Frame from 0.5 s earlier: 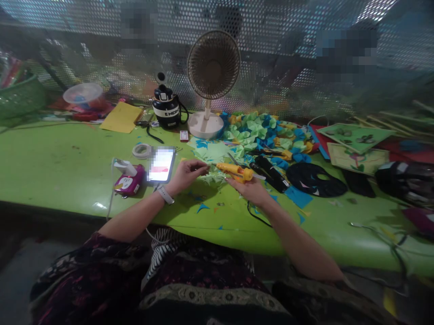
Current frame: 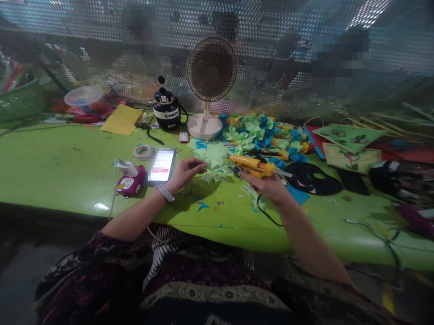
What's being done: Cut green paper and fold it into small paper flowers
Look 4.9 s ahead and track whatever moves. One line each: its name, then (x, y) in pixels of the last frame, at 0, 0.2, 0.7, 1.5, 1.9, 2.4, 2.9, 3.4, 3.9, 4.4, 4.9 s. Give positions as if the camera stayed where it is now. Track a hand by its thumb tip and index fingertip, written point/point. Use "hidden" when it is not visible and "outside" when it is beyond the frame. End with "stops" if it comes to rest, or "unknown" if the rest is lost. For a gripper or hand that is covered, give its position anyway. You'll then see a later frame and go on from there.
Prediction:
yellow hot glue gun: (255, 166) (294, 162) (306, 175) (303, 183) stops
small green paper flower: (208, 166) (208, 165) (207, 166) (207, 165) (208, 166) (207, 168) (207, 167) (217, 177) stops
left hand: (208, 165)/(205, 166) (207, 164)/(205, 165) (208, 164)/(204, 165) (206, 163)/(203, 163) (207, 165)/(205, 163) (207, 166)/(206, 159) (206, 165)/(204, 159) (215, 177)/(217, 176) (215, 180)/(217, 179) stops
right hand: (238, 174)/(239, 171) (273, 167)/(277, 166) (298, 182)/(311, 171) (233, 184)/(231, 185) (222, 187)/(221, 188) (220, 187)/(219, 187) (218, 185)/(218, 186) (221, 179)/(221, 180) stops

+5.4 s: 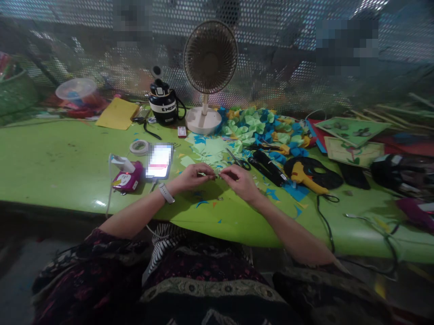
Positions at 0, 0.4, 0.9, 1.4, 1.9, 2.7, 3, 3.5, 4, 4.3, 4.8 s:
small green paper flower: (217, 174) (218, 173) (218, 173) (218, 174) (218, 175) (224, 168) stops
left hand: (214, 178)/(215, 179) (214, 175)/(216, 176) (214, 176)/(217, 178) (213, 177)/(217, 178) (214, 177)/(218, 179) (215, 182)/(221, 174) (215, 184)/(223, 175) (216, 185)/(224, 176) stops
right hand: (220, 174)/(219, 176) (220, 176)/(220, 174) (220, 177)/(220, 175) (219, 178)/(220, 175) (218, 179)/(220, 177) (227, 169)/(229, 169) stops

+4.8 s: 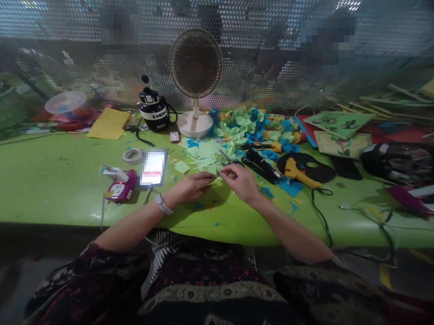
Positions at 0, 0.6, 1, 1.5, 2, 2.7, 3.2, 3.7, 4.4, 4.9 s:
small green paper flower: (217, 171) (218, 171) (219, 170) (218, 169) (219, 168) (220, 165) (228, 157) (244, 113) hidden hidden
left hand: (208, 187)/(218, 181) (207, 185)/(215, 179) (208, 184)/(215, 179) (208, 187)/(217, 182) (204, 181)/(212, 175) (203, 181)/(213, 175) (203, 177)/(210, 173) (204, 179)/(210, 175) (208, 187)/(214, 186) unknown
right hand: (220, 173)/(221, 173) (220, 173)/(222, 169) (223, 173)/(223, 164) (223, 172)/(221, 165) (223, 172)/(221, 164) (225, 169)/(224, 164) (234, 161)/(234, 157) (246, 117)/(246, 115) (214, 157)/(208, 151) (214, 154)/(209, 152)

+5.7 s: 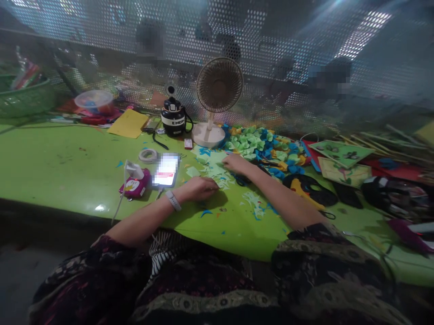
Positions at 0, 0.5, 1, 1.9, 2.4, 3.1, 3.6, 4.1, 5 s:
light green paper sheet: (216, 160) (216, 160) (216, 160) (219, 160) (228, 149) (219, 176) (222, 175) (221, 177) (220, 179)
left hand: (214, 191)/(218, 192) (215, 192)/(218, 194) (217, 195)/(219, 197) (217, 194)/(219, 196) (218, 186)/(221, 180) (215, 173)/(213, 175) (218, 179)/(219, 178) (223, 187)/(224, 183) (223, 184)/(223, 186)
right hand: (226, 166)/(225, 168) (213, 168)/(218, 169) (228, 166)/(226, 161) (228, 161)/(224, 157) (234, 148)/(232, 141) (222, 185)/(216, 181) (225, 184)/(223, 183) (226, 180)/(227, 184) (225, 182)/(231, 186)

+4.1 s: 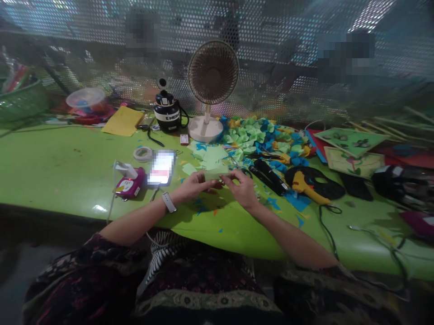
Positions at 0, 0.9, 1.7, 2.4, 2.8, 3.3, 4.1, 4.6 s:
left hand: (218, 183)/(220, 179) (218, 181)/(220, 182) (218, 179)/(219, 184) (219, 186)/(218, 190) (215, 181)/(211, 184) (213, 180)/(208, 184) (214, 185)/(212, 186) (208, 172)/(206, 174)
right hand: (221, 176)/(224, 180) (220, 179)/(228, 182) (224, 173)/(231, 175) (216, 183)/(224, 188) (221, 178)/(226, 182) (220, 182)/(222, 184) (216, 188)/(224, 191) (227, 173)/(231, 180)

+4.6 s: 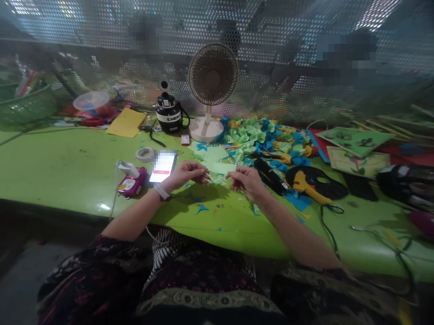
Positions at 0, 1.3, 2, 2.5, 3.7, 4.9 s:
light green paper sheet: (222, 169) (214, 176) (215, 179) (215, 179) (214, 185) (214, 183)
left hand: (207, 171)/(206, 173) (215, 182)/(212, 186) (216, 184)/(215, 188) (215, 184)/(215, 188) (217, 191)/(214, 194) (215, 180)/(208, 185)
right hand: (226, 172)/(231, 179) (218, 182)/(218, 183) (217, 182)/(221, 186) (217, 182)/(221, 185) (213, 185)/(220, 193) (212, 187)/(219, 193)

